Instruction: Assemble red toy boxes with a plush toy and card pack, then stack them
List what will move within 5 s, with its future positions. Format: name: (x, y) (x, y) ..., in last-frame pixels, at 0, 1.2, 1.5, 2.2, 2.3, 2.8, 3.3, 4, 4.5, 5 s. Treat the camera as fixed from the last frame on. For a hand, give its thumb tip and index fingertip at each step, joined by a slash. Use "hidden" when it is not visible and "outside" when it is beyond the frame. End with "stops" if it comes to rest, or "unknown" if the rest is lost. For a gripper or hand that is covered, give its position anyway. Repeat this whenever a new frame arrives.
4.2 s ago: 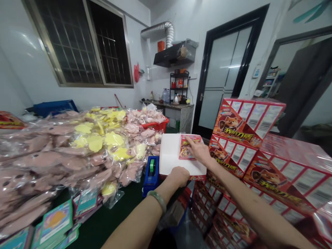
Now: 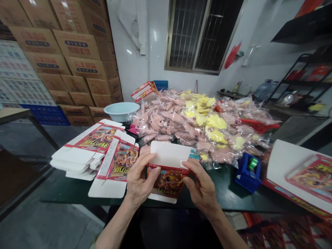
red foldable toy box: (168, 176) (175, 180) (174, 182) (176, 179) (176, 179) (176, 179) (173, 178) (172, 175) stops
left hand: (157, 169)/(153, 155) (164, 173)/(169, 167) (164, 172)/(170, 172) (169, 174)/(174, 174) (167, 174)/(172, 172) (170, 179)/(168, 168) (170, 176)/(161, 161) (169, 173)/(159, 157) stops
right hand: (185, 177)/(183, 165) (194, 174)/(190, 169) (193, 175)/(187, 171) (191, 175)/(189, 173) (191, 176)/(188, 173) (193, 179)/(192, 167) (240, 172)/(264, 177) (248, 178)/(262, 173) (259, 170)/(260, 173) unknown

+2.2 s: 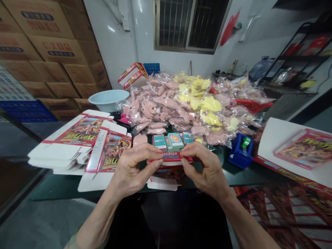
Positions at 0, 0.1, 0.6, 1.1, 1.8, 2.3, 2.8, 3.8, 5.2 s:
left hand: (161, 162)/(166, 161) (159, 162)/(164, 160) (163, 166)/(160, 156) (163, 164)/(152, 149) (162, 161)/(151, 145) (164, 160)/(151, 144) (164, 159)/(152, 144) (163, 165)/(154, 154) (169, 169)/(176, 156)
right hand: (184, 161)/(182, 159) (184, 161)/(181, 160) (187, 164)/(185, 153) (232, 152)/(255, 155) (240, 157)/(253, 151) (251, 149)/(251, 151) unknown

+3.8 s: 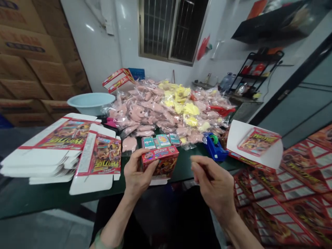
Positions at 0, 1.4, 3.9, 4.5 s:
red foldable toy box: (161, 162) (162, 159) (152, 157) (161, 164)
left hand: (155, 161)/(147, 152) (161, 162)/(166, 151) (152, 162)/(145, 158) (157, 168)/(154, 163)
right hand: (194, 167)/(194, 159) (164, 162)/(178, 149) unknown

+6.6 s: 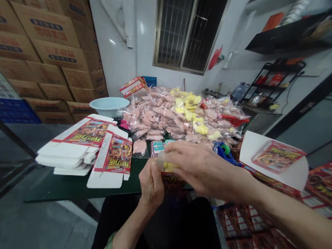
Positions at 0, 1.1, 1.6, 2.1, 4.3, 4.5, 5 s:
red foldable toy box: (171, 180) (172, 168) (130, 175) (157, 169) (161, 180) (161, 177) (162, 181)
yellow plush toy in clear bag: (169, 166) hidden (128, 173) (153, 167) (161, 180) (161, 177) (157, 181)
left hand: (156, 164)/(164, 167) (157, 177)/(154, 164) (121, 183)/(105, 175) (143, 177)/(140, 165) (133, 195)/(142, 183) (135, 190)/(142, 180) (136, 195)/(143, 184)
right hand: (174, 167)/(169, 168) (159, 184)/(160, 174) (181, 153)/(177, 149) (175, 163)/(178, 153) (175, 144)/(174, 149) (177, 147)/(170, 144) (158, 154)/(157, 150)

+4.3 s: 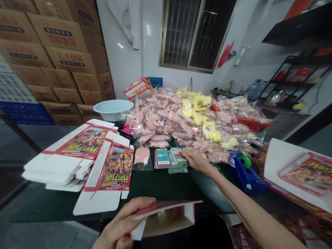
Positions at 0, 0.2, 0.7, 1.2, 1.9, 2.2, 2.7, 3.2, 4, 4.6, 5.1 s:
red foldable toy box: (165, 217) (164, 214) (165, 225) (163, 225) (166, 202) (171, 202) (167, 203) (167, 199) (164, 191) (165, 190) (161, 194)
yellow plush toy in clear bag: (165, 217) (164, 213) (159, 224) (159, 213) (159, 200) hidden hidden hidden hidden hidden hidden
colorful card pack: hidden hidden hidden (162, 153) (200, 137) (209, 203) (167, 192) (167, 190) (165, 180) hidden hidden
left hand: (124, 244)/(138, 223) (128, 236)/(138, 218) (127, 248)/(139, 229) (125, 248)/(138, 231) (145, 194)/(142, 185) (142, 191)/(156, 181) (143, 192)/(157, 181) (143, 197)/(144, 182) (145, 179)/(143, 169) (149, 189)/(144, 187) (149, 183)/(150, 181)
right hand: (182, 153)/(181, 159) (185, 157)/(177, 153) (163, 165)/(161, 160) (162, 158)/(165, 162) (208, 139)/(217, 129) (211, 212)/(203, 211) (191, 195)/(178, 188) (177, 201)/(176, 185) (189, 179)/(190, 166) (184, 190)/(186, 185) (180, 189)/(173, 183)

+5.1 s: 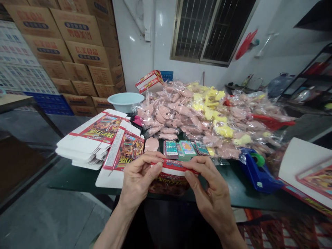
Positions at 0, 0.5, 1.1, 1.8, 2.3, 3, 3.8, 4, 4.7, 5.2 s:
red foldable toy box: (171, 176) (170, 174) (172, 173) (175, 163) (183, 168) (185, 169) stops
left hand: (160, 166)/(161, 164) (156, 164)/(158, 167) (164, 173)/(168, 170) (172, 165)/(172, 159) (177, 168)/(177, 163) unknown
right hand: (189, 172)/(183, 167) (191, 177)/(182, 166) (184, 179)/(182, 170) (275, 168)/(276, 174) (272, 166)/(270, 167) (272, 183)/(269, 186) (195, 169)/(210, 159) (195, 169)/(208, 162) (200, 174)/(214, 171) (197, 171)/(211, 172)

